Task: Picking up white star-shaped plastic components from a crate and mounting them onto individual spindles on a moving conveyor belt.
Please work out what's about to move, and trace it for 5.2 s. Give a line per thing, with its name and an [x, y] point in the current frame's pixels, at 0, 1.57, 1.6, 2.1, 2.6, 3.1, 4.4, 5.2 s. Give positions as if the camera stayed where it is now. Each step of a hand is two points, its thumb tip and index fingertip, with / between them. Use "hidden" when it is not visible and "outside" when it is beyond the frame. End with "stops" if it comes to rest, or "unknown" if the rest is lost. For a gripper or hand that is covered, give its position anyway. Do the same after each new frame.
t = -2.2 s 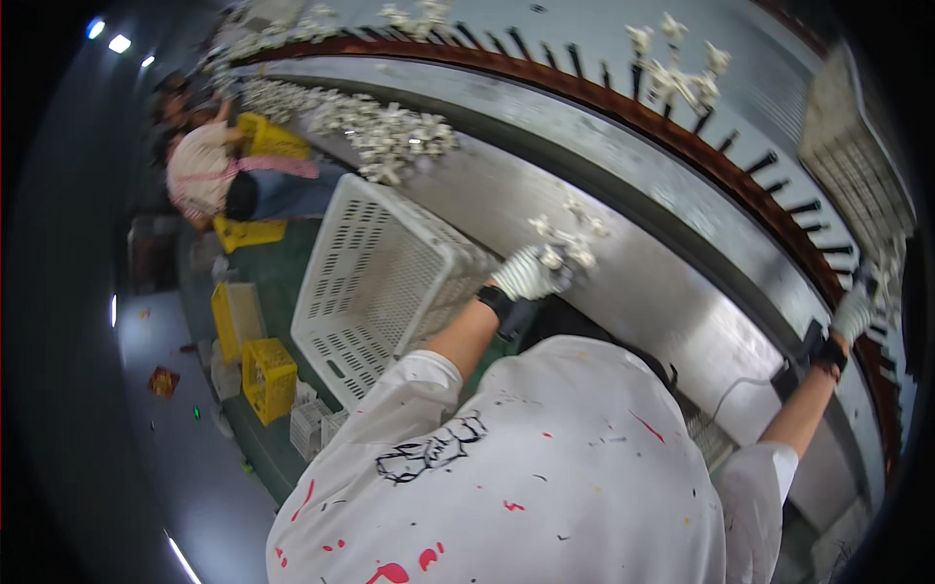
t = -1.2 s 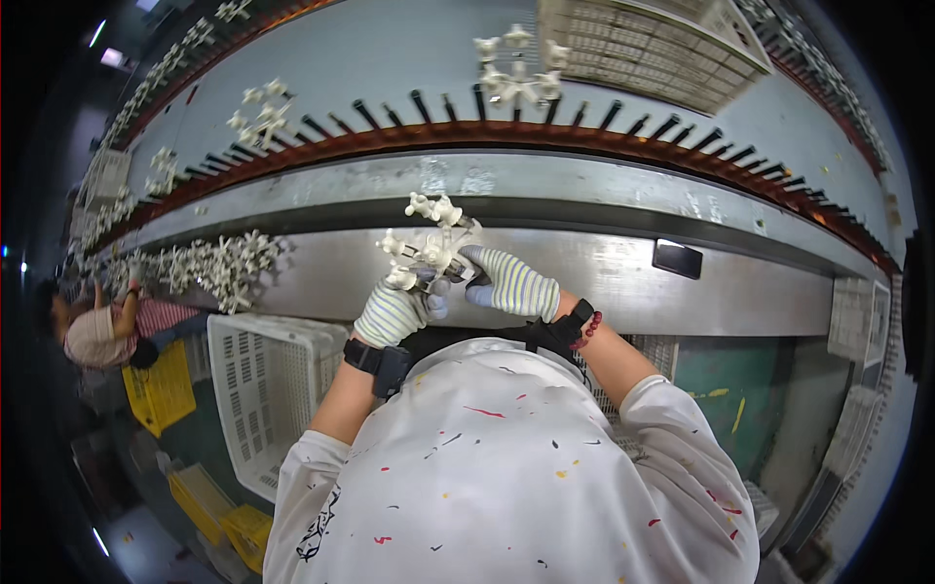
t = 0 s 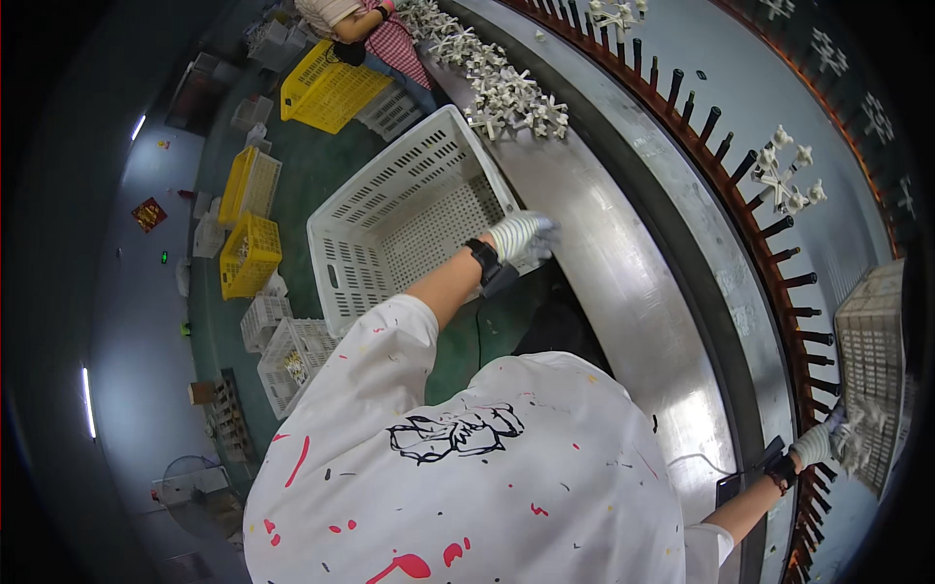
white star-shaped plastic component: [862, 434] [793, 123] stops
white star-shaped plastic component: hidden [547, 130] [552, 130] [668, 275] [843, 462] [853, 384] [704, 25] [704, 25]
white star-shaped plastic component: hidden [539, 162] [540, 164] [603, 221] [652, 299] [622, 280] [658, 272] [846, 355]
white star-shaped plastic component: hidden [555, 164] [555, 164] [555, 164] [555, 164] [555, 164] [553, 168] [609, 227]
left hand: [553, 222]/[559, 226] [541, 148]/[547, 155] [540, 151]/[547, 158] [593, 216]/[595, 228] [652, 321]/[650, 332] [635, 311]/[636, 323] [537, 144]/[542, 136] [594, 221]/[592, 234]
right hand: [835, 410]/[834, 417] [575, 163]/[586, 174] [576, 167]/[586, 178] [661, 347]/[655, 349] [819, 431]/[826, 426] [826, 379]/[832, 378] [648, 252]/[637, 254] [822, 328]/[828, 331]

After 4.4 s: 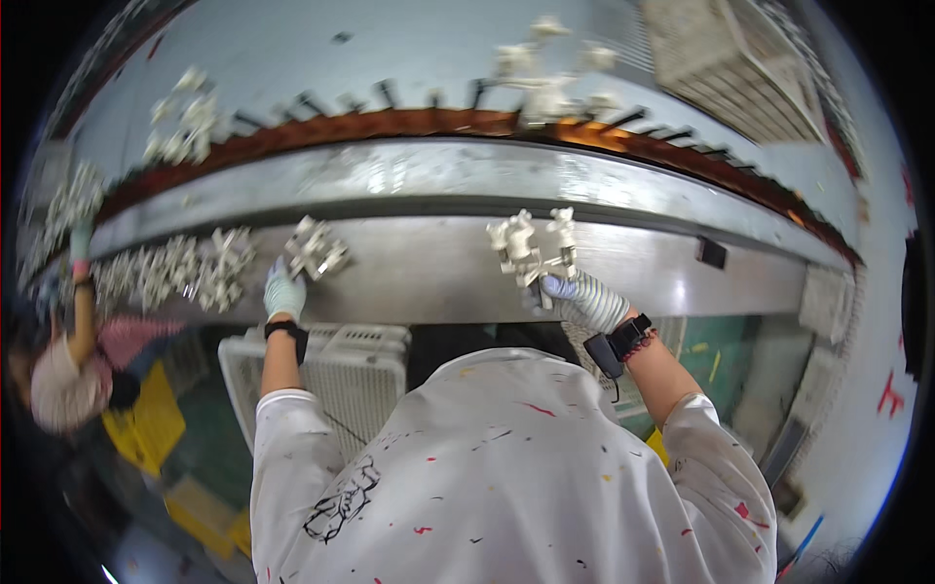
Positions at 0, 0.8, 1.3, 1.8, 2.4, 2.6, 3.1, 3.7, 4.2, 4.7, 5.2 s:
white star-shaped plastic component: [533, 245] [698, 103] [525, 46] stops
white star-shaped plastic component: [316, 248] [449, 256] [576, 226] [814, 213] [771, 165] [759, 169] [598, 99] stops
white star-shaped plastic component: hidden hidden hidden hidden [229, 259] [229, 259] [244, 249] [274, 274] [426, 285] [714, 263] [755, 286]
white star-shaped plastic component: hidden hidden hidden hidden [219, 313] [210, 297] [241, 288] [321, 309] [349, 307] [486, 251] [719, 125]
left hand: [303, 275]/[292, 262] [454, 286]/[463, 292] [568, 268]/[553, 263] [562, 294]/[558, 282] [342, 304]/[334, 297] [225, 297]/[212, 303] [237, 283]/[235, 284] [326, 285]/[317, 289] [334, 279]/[318, 282] [443, 260]/[431, 254] [722, 168]/[726, 154]
right hand: [548, 279]/[531, 279] [682, 128]/[686, 121] [584, 268]/[568, 264] [785, 197]/[779, 190] [730, 161]/[731, 153] [716, 169]/[721, 164] [464, 237]/[458, 232] [278, 271]/[279, 258] [472, 273]/[470, 275] [688, 306]/[677, 289] [723, 294]/[719, 287]

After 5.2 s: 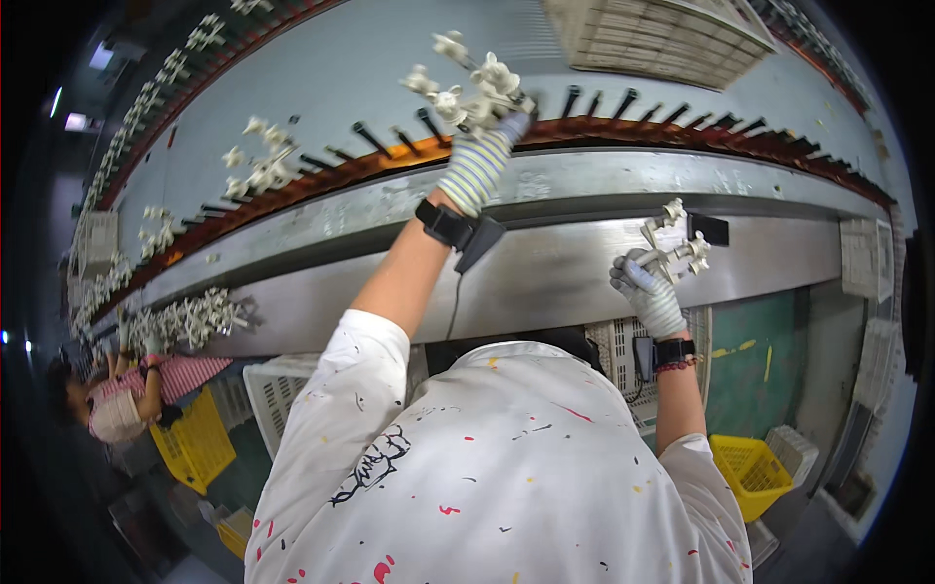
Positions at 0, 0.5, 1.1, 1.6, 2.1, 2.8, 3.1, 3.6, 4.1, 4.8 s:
white star-shaped plastic component: [675, 241] [795, 171] [755, 123] [714, 97] [493, 82] stops
white star-shaped plastic component: [470, 85] [499, 86] [478, 64] [428, 81] [309, 129] [240, 174] stops
white star-shaped plastic component: hidden hidden [244, 310] [244, 310] [244, 310] [262, 302] [333, 286] [425, 273] [538, 262] [700, 247]
white star-shaped plastic component: hidden hidden hidden hidden hidden [187, 317] [187, 317] [253, 281] [302, 278] [697, 176]
left hand: [517, 120]/[529, 104] [517, 101]/[508, 90] [521, 97]/[513, 88] [442, 116]/[446, 104] [374, 152]/[371, 139] [293, 298]/[303, 302] [340, 323]/[342, 325] [272, 293]/[267, 282] [322, 290]/[322, 291] [670, 217]/[667, 211]
right hand: [634, 263]/[632, 257] [739, 162]/[740, 156] [725, 131]/[725, 117] [696, 117]/[698, 115] [641, 146]/[650, 133] [361, 286]/[367, 283] [365, 297]/[367, 306] [465, 283]/[469, 296] [560, 278]/[557, 298] [701, 260]/[691, 270]

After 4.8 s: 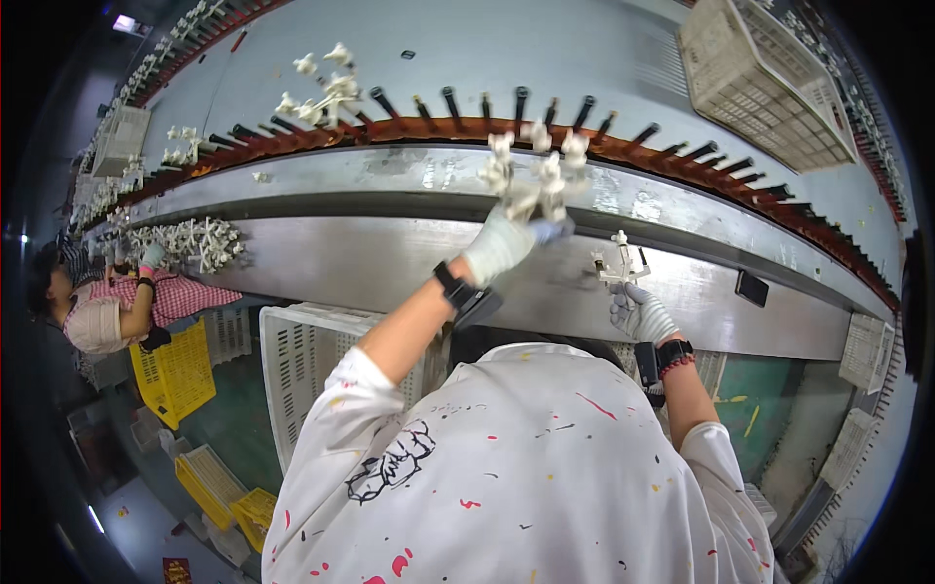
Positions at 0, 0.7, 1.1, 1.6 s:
white star-shaped plastic component: [621, 264] [814, 238] [784, 161] [762, 167]
white star-shaped plastic component: [533, 168] [522, 58] [486, 63] [479, 75]
left hand: [560, 221]/[562, 214] [539, 90]/[531, 87] [514, 91]/[505, 87] [525, 177]/[515, 161]
right hand: [630, 281]/[616, 288] [779, 226]/[778, 217] [758, 167]/[756, 170] [743, 170]/[741, 162]

